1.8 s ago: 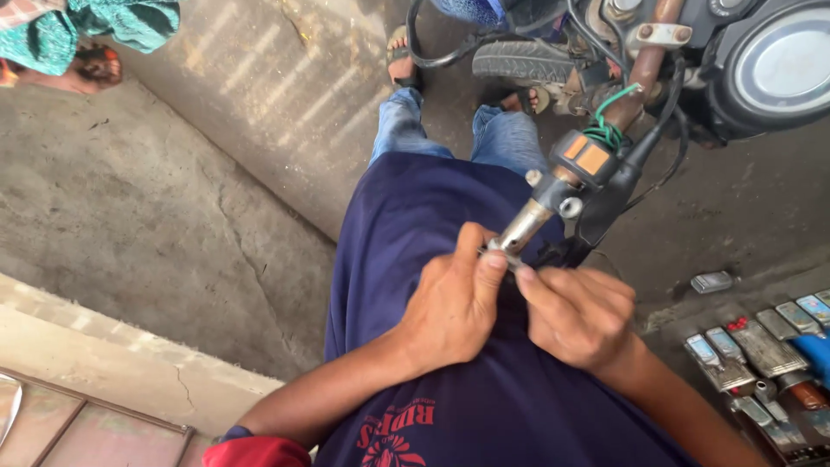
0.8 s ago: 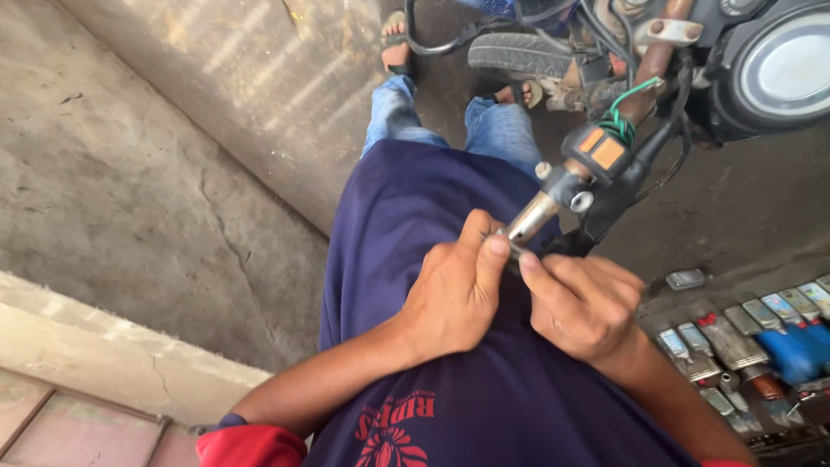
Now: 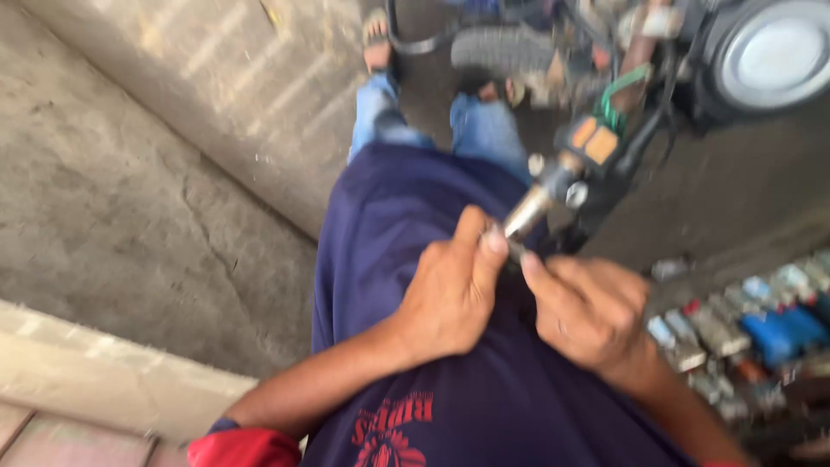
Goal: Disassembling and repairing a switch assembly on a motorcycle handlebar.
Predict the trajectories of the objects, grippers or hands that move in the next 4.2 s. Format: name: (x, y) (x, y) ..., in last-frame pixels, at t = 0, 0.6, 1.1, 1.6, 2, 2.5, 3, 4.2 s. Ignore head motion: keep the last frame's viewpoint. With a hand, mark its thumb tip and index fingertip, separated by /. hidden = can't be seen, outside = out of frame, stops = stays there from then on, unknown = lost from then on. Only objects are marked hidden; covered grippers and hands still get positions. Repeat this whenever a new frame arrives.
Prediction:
thin flat metal file: (515, 248) (514, 242) (524, 285) (511, 252) (509, 243) (509, 244) (501, 239) (512, 242)
black throttle grip with white collar: (506, 265) (501, 252) (495, 252) (505, 267) (506, 261) (494, 245) (499, 258) (503, 252)
left hand: (498, 233)/(492, 238) (486, 223)/(498, 228) (494, 269)/(501, 233) (495, 234)/(490, 243) (497, 230)/(490, 239) (494, 239)/(494, 236) (485, 225)/(490, 237) (489, 222)/(497, 228)
right hand: (542, 266)/(521, 254) (545, 264)/(521, 250) (562, 291)/(552, 288) (529, 268)/(526, 255) (537, 249)/(528, 241) (529, 260)/(529, 249) (534, 261)/(515, 245) (541, 267)/(522, 247)

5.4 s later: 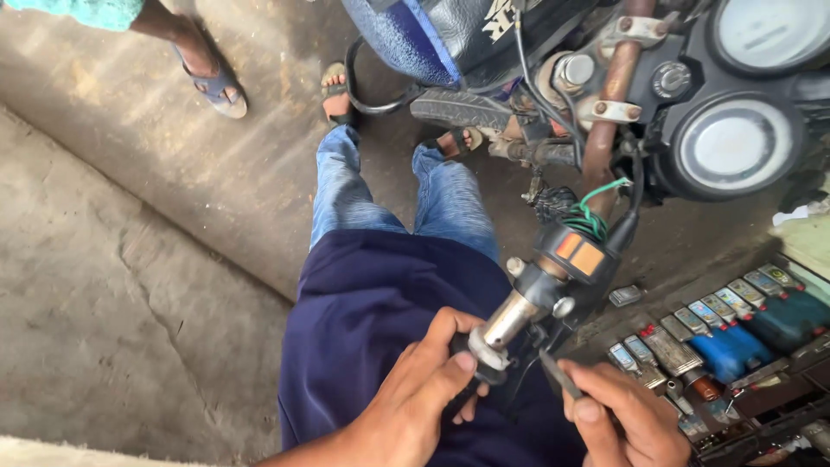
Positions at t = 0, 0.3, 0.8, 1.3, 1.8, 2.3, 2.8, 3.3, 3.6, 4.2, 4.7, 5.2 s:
thin flat metal file: (560, 376) (519, 368) (529, 428) (538, 420) (544, 408) (533, 410) (541, 411) (646, 359) (671, 359) (525, 398) (689, 346) hidden
black throttle grip with white collar: (477, 365) (475, 356) (476, 349) (478, 341) (496, 357) (495, 353) (493, 352) (440, 395) (441, 397) (438, 396) (446, 384) (482, 348)
left hand: (467, 355)/(487, 342) (488, 374)/(483, 348) (504, 373)/(487, 367) (510, 365)/(487, 352) (501, 356)/(489, 362) (501, 356)/(492, 352) (503, 352)/(497, 353) (502, 341)/(496, 352) (488, 328)/(493, 347) (484, 376)/(488, 351) (523, 397)/(504, 341) (536, 379)/(518, 336)
right hand: (580, 391)/(578, 362) (543, 365)/(550, 352) (526, 380)/(533, 386) (536, 375)/(537, 370) (541, 369)/(544, 368) (533, 369)/(526, 373) (531, 370)/(534, 378) (626, 351)/(624, 326) (635, 359)/(624, 351) (526, 371)/(530, 366) (635, 332)/(626, 325) (569, 312)/(553, 295)

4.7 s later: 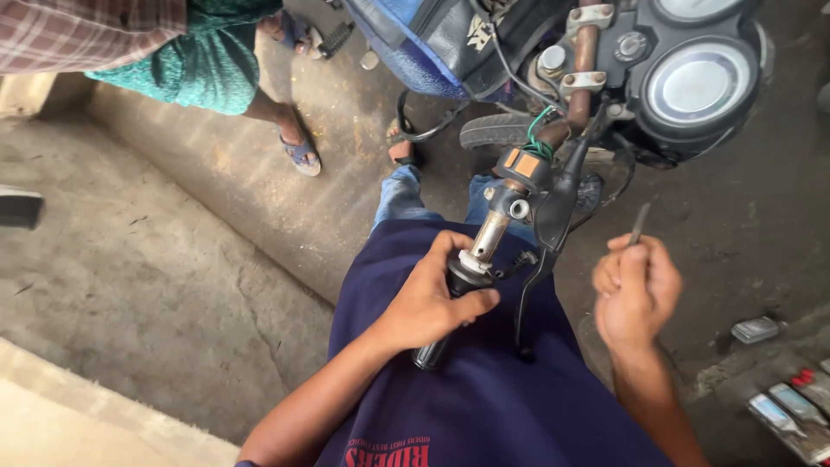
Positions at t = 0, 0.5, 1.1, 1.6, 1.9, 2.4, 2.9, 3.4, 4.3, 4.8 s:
thin flat metal file: (639, 226) hidden hidden (627, 63) (581, 47) (523, 26) stops
black throttle grip with white collar: (446, 319) (490, 281) (498, 293) (481, 326) (454, 353) stops
hollow switch housing half with rusty centre: hidden hidden outside outside outside (515, 4) outside (436, 73) (464, 141) (504, 246)
left hand: (496, 297)/(481, 257) (508, 283)/(484, 242) (532, 290)/(489, 256) (537, 326)/(490, 263) (481, 221)/(453, 205) (514, 26)/(482, 19) (531, 40)/(511, 5) (424, 98)/(400, 75) (447, 172)/(434, 125) (460, 283)/(470, 200)
right hand: (617, 249)/(609, 246) (562, 252)/(542, 236) (599, 240)/(575, 255) (617, 84)/(620, 74) outside outside outside outside outside outside

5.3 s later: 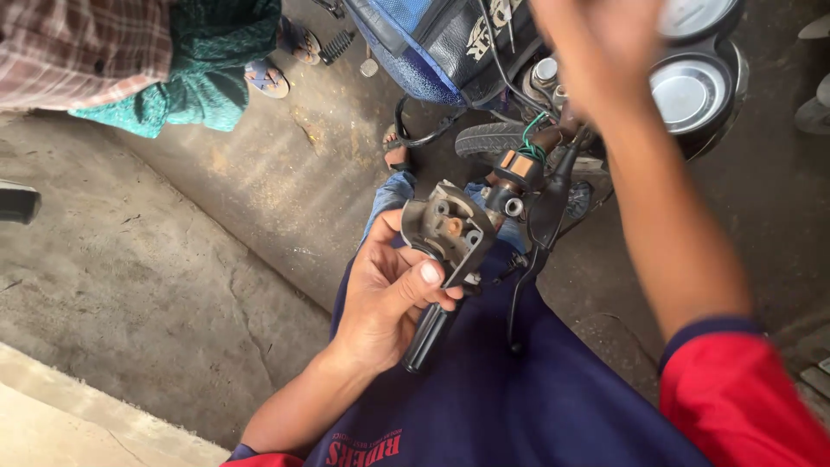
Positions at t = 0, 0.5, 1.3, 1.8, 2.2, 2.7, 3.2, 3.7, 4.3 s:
hollow switch housing half with rusty centre: (449, 232) (534, 329) (524, 325) (507, 307) (492, 285) (490, 283) (487, 295) (494, 281) (485, 272)
left hand: (440, 264)/(430, 222) (556, 366)/(530, 323) (491, 278)/(493, 273) (476, 279)/(491, 265) (473, 278)/(495, 262) (479, 273)/(483, 255) (477, 266)/(499, 253) (474, 269)/(496, 253) (473, 259)/(501, 235)

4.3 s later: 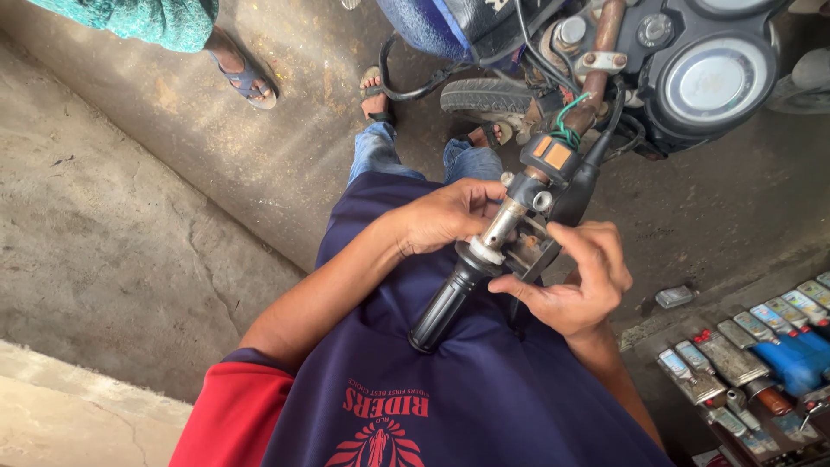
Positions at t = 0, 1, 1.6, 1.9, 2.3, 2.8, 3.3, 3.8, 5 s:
hollow switch housing half with rusty centre: (529, 249) (530, 237) (520, 242) (521, 246) (521, 234) (516, 239) (520, 233) (523, 240) (525, 238)
left hand: (505, 233)/(533, 208) (507, 204)/(529, 206) (489, 196)/(526, 212) (500, 180)/(534, 215) (506, 191)/(524, 202) (500, 193)/(525, 203) (494, 194)/(511, 187) (503, 205)/(529, 205) (508, 214)/(524, 225)
right hand: (489, 280)/(555, 224) (518, 256)/(553, 216) (518, 260)/(535, 218) (517, 257)/(537, 221) (511, 246)/(546, 212) (518, 255)/(549, 215) (514, 251)/(543, 212) (523, 257)/(556, 216) (617, 38)/(641, 8)

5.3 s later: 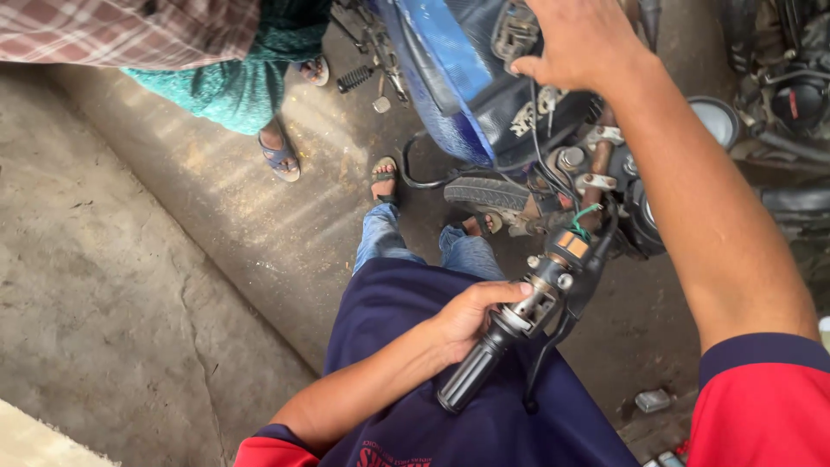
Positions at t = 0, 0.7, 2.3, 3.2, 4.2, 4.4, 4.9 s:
hollow switch housing half with rusty centre: (542, 310) (542, 307) (541, 302) (531, 303) (565, 309) (566, 309) (562, 293)
black switch housing half with cable: (516, 32) (511, 33) (501, 35) (511, 235) (518, 206) (509, 201) (506, 183)
left hand: (525, 287)/(537, 296) (528, 286)/(539, 296) (520, 277)/(540, 290) (473, 235)/(538, 278) (527, 296)/(551, 290) (533, 296)/(553, 289) (527, 283)/(545, 284)
right hand: (517, 61)/(515, 6) (533, 45)/(525, 44) (500, 20)/(530, 0) (511, 232)/(511, 192) (548, 225)/(521, 183) (542, 216)/(510, 189) (526, 193)/(519, 185)

